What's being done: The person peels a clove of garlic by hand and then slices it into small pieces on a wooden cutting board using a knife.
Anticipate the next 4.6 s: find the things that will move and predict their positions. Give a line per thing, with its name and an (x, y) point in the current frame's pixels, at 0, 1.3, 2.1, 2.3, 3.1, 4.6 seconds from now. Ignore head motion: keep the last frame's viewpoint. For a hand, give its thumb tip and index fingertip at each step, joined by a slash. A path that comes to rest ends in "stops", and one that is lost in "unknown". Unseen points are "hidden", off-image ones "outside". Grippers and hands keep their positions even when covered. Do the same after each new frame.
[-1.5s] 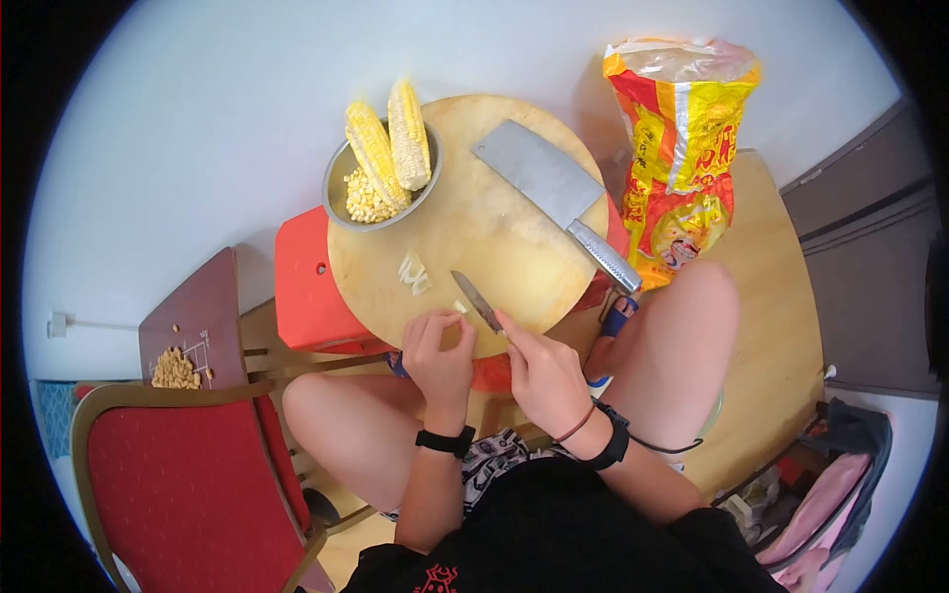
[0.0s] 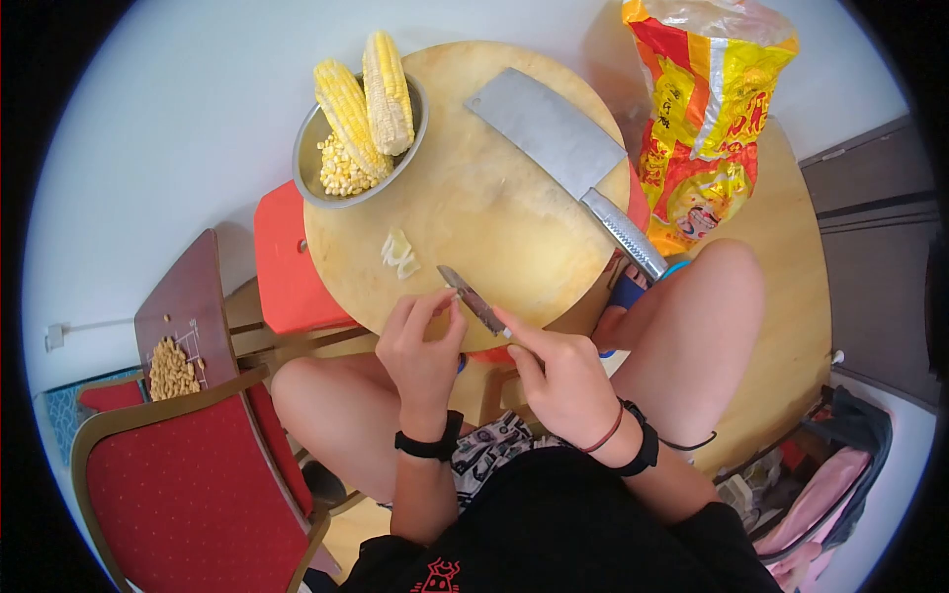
right hand: (517, 352)/(501, 311) (525, 348)/(504, 299) (512, 360)/(494, 305) (511, 359)/(497, 306) (513, 353)/(497, 307) (506, 350)/(485, 298)

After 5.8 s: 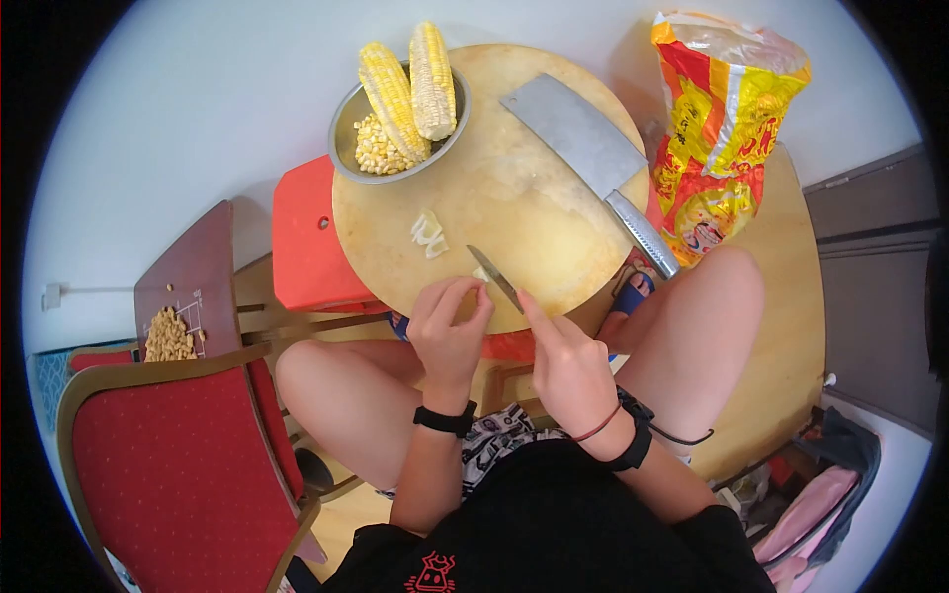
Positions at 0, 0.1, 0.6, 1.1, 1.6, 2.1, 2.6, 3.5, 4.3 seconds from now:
small paring knife: (510, 294) (517, 292) (506, 303) (518, 295) (531, 294) (561, 281) (564, 277) (567, 281) (566, 292)
small piece of garlic: (480, 274) (480, 276) (480, 277) (481, 278) (484, 279) (481, 280) (468, 281) (465, 279) (457, 280)
right hand: (541, 347)/(525, 286) (543, 348)/(529, 285) (528, 354)/(516, 297) (547, 348)/(531, 291) (559, 342)/(541, 292) (583, 321)/(571, 275) (584, 304)/(571, 268) (585, 311)/(571, 276) (588, 316)/(575, 280)

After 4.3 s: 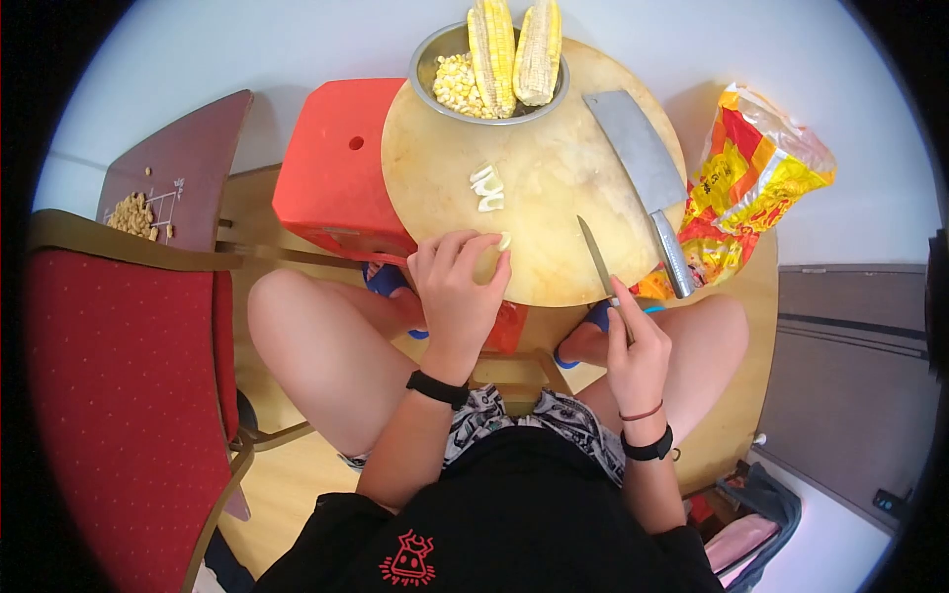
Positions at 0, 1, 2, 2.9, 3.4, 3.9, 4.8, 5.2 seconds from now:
small paring knife: (607, 283) (629, 276) (578, 283) (565, 284) (597, 286) (554, 292) (544, 284) (542, 284)
small piece of garlic: (504, 242) (500, 243) (499, 245) (497, 244) (523, 255) stops
left hand: (499, 255)/(495, 240) (489, 252)/(485, 246) (488, 252)/(484, 249) (488, 251)/(482, 246) (511, 262)/(510, 257) stops
right hand: (618, 310)/(619, 275) (634, 303)/(638, 269) (584, 314)/(584, 275) (576, 318)/(577, 277) (604, 319)/(608, 281) (565, 327)/(566, 285) (560, 323)/(559, 276) unknown

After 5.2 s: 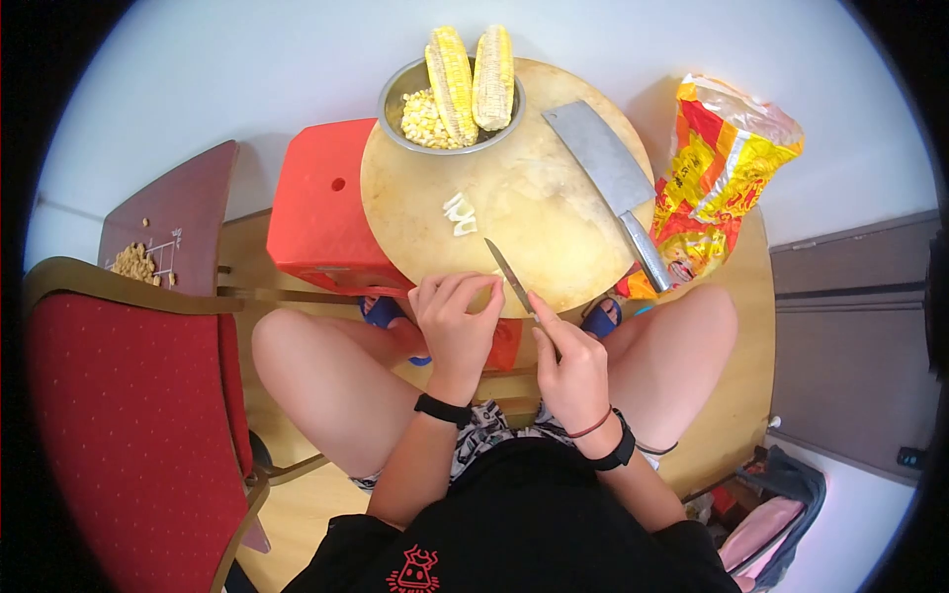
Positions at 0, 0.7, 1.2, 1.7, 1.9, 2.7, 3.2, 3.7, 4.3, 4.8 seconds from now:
small paring knife: (520, 296) (517, 297) (540, 296) (560, 294) (567, 293) (519, 288) (524, 285) (524, 282) (525, 281) (536, 295)
left hand: (494, 285)/(493, 279) (495, 287)/(493, 282) (486, 282)/(486, 273) (477, 285)/(467, 267) (488, 281)/(482, 266) stops

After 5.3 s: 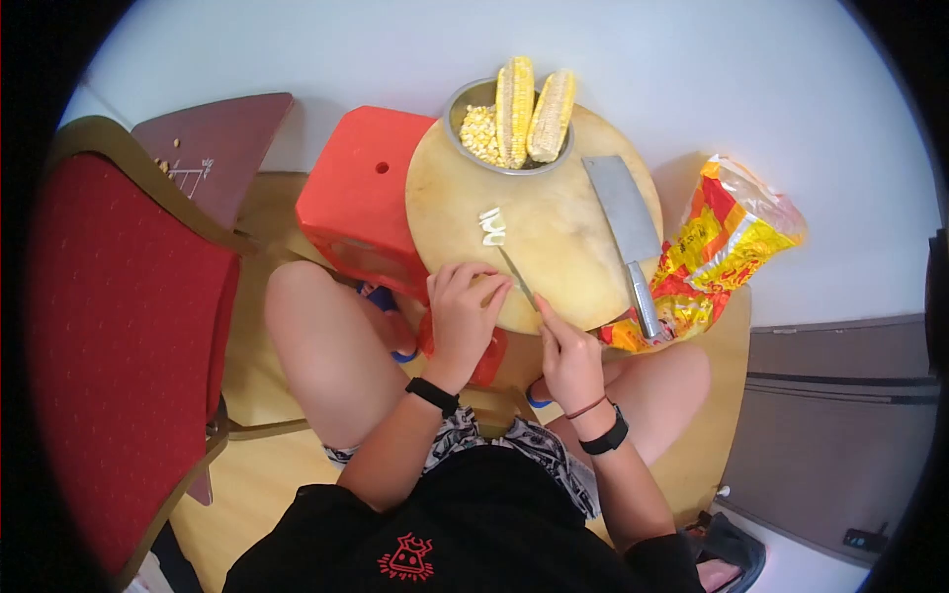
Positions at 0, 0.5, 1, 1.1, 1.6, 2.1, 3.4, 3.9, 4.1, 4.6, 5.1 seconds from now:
small paring knife: (532, 301) (540, 307) (561, 315) (564, 317) (547, 312) (531, 316) (679, 444) (615, 469) (625, 469) (651, 470) (684, 471)
small piece of garlic: (516, 282) (520, 284) (520, 283) (521, 284) (521, 283) (518, 286) (695, 411) hidden hidden hidden hidden
left hand: (507, 291)/(505, 283) (514, 294)/(512, 279) (514, 293)/(512, 284) (515, 294)/(514, 284) (511, 294)/(507, 283) (511, 293)/(510, 286) (478, 281)/(481, 263) (470, 276)/(474, 259) (469, 278)/(479, 259) (470, 266)/(475, 243) (491, 241)/(484, 214)
right hand: (547, 334)/(543, 297) (549, 328)/(548, 296) (569, 343)/(569, 311) (572, 345)/(573, 311) (549, 341)/(553, 304) (530, 340)/(536, 305) (671, 464)/(685, 439) (609, 475)/(620, 467) (598, 469)/(605, 462) (584, 478)/(589, 471) (676, 476)/(689, 472)

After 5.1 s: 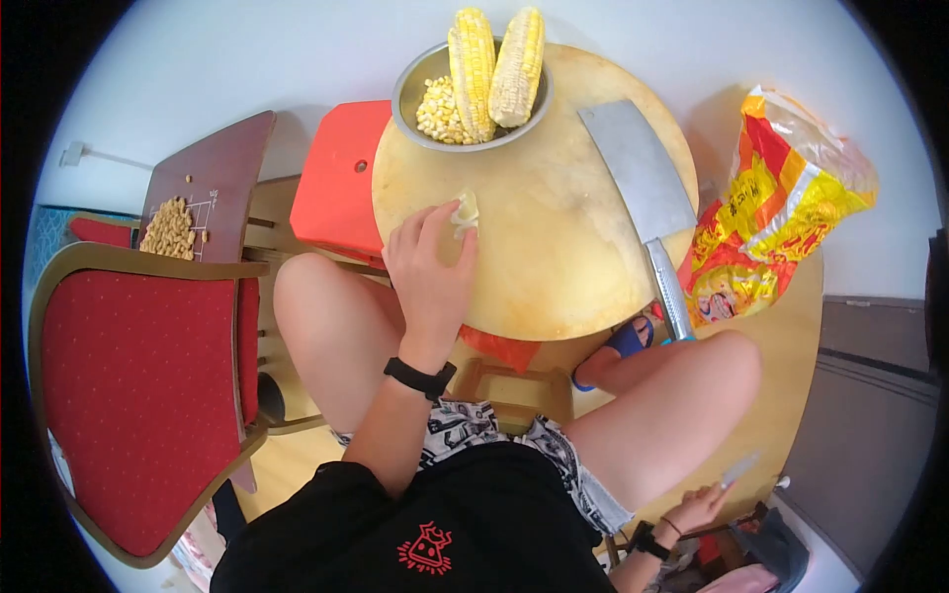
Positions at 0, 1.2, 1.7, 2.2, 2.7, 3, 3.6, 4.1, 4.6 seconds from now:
small paring knife: (728, 479) (545, 275) (556, 265) (568, 270) (578, 276) (509, 259) (540, 303) (538, 313) (535, 317)
small piece of garlic: (466, 224) (494, 228) (479, 227) (470, 232) (463, 249) (467, 259) (513, 283) stops
left hand: (461, 233)/(445, 204) (485, 244)/(474, 235) (477, 237)/(458, 226) (471, 242)/(460, 221) (466, 254)/(456, 244) (460, 277)/(452, 263) (503, 290)/(501, 272) stops
right hand: (717, 485)/(735, 480) (570, 318)/(550, 279) (576, 295)/(558, 258) (577, 298)/(568, 257) (582, 319)/(588, 277) (511, 297)/(521, 248) (541, 347)/(556, 296) (546, 357)/(551, 308) (542, 363)/(550, 315)

